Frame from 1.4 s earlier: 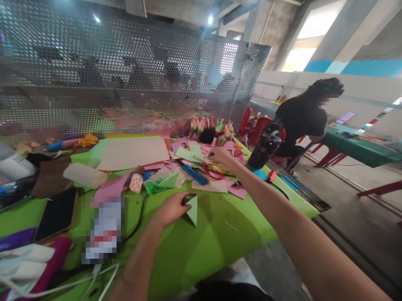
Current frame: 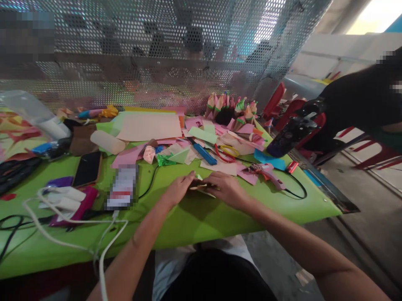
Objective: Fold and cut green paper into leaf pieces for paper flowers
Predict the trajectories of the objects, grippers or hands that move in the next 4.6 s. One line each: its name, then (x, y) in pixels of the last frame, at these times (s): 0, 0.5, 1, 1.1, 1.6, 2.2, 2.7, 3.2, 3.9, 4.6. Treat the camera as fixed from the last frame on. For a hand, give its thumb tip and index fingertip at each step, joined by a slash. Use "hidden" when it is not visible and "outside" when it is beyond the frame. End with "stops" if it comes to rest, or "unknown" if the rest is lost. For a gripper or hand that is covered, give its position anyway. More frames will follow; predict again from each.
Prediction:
left hand: (197, 174)/(203, 185) (198, 190)/(202, 187) (193, 194)/(199, 187) (194, 193)/(199, 187) (194, 195)/(201, 191) (196, 192)/(201, 190) (196, 197)/(202, 192) (197, 195)/(203, 189) (197, 198)/(200, 197) (200, 195)/(202, 195)
right hand: (205, 188)/(202, 187) (210, 199)/(208, 191) (211, 197)/(206, 192) (210, 196)/(207, 191) (214, 193)/(205, 192) (214, 192)/(204, 190) (211, 193)/(203, 192) (215, 193)/(207, 194) (213, 194)/(209, 195) (211, 187)/(211, 190)

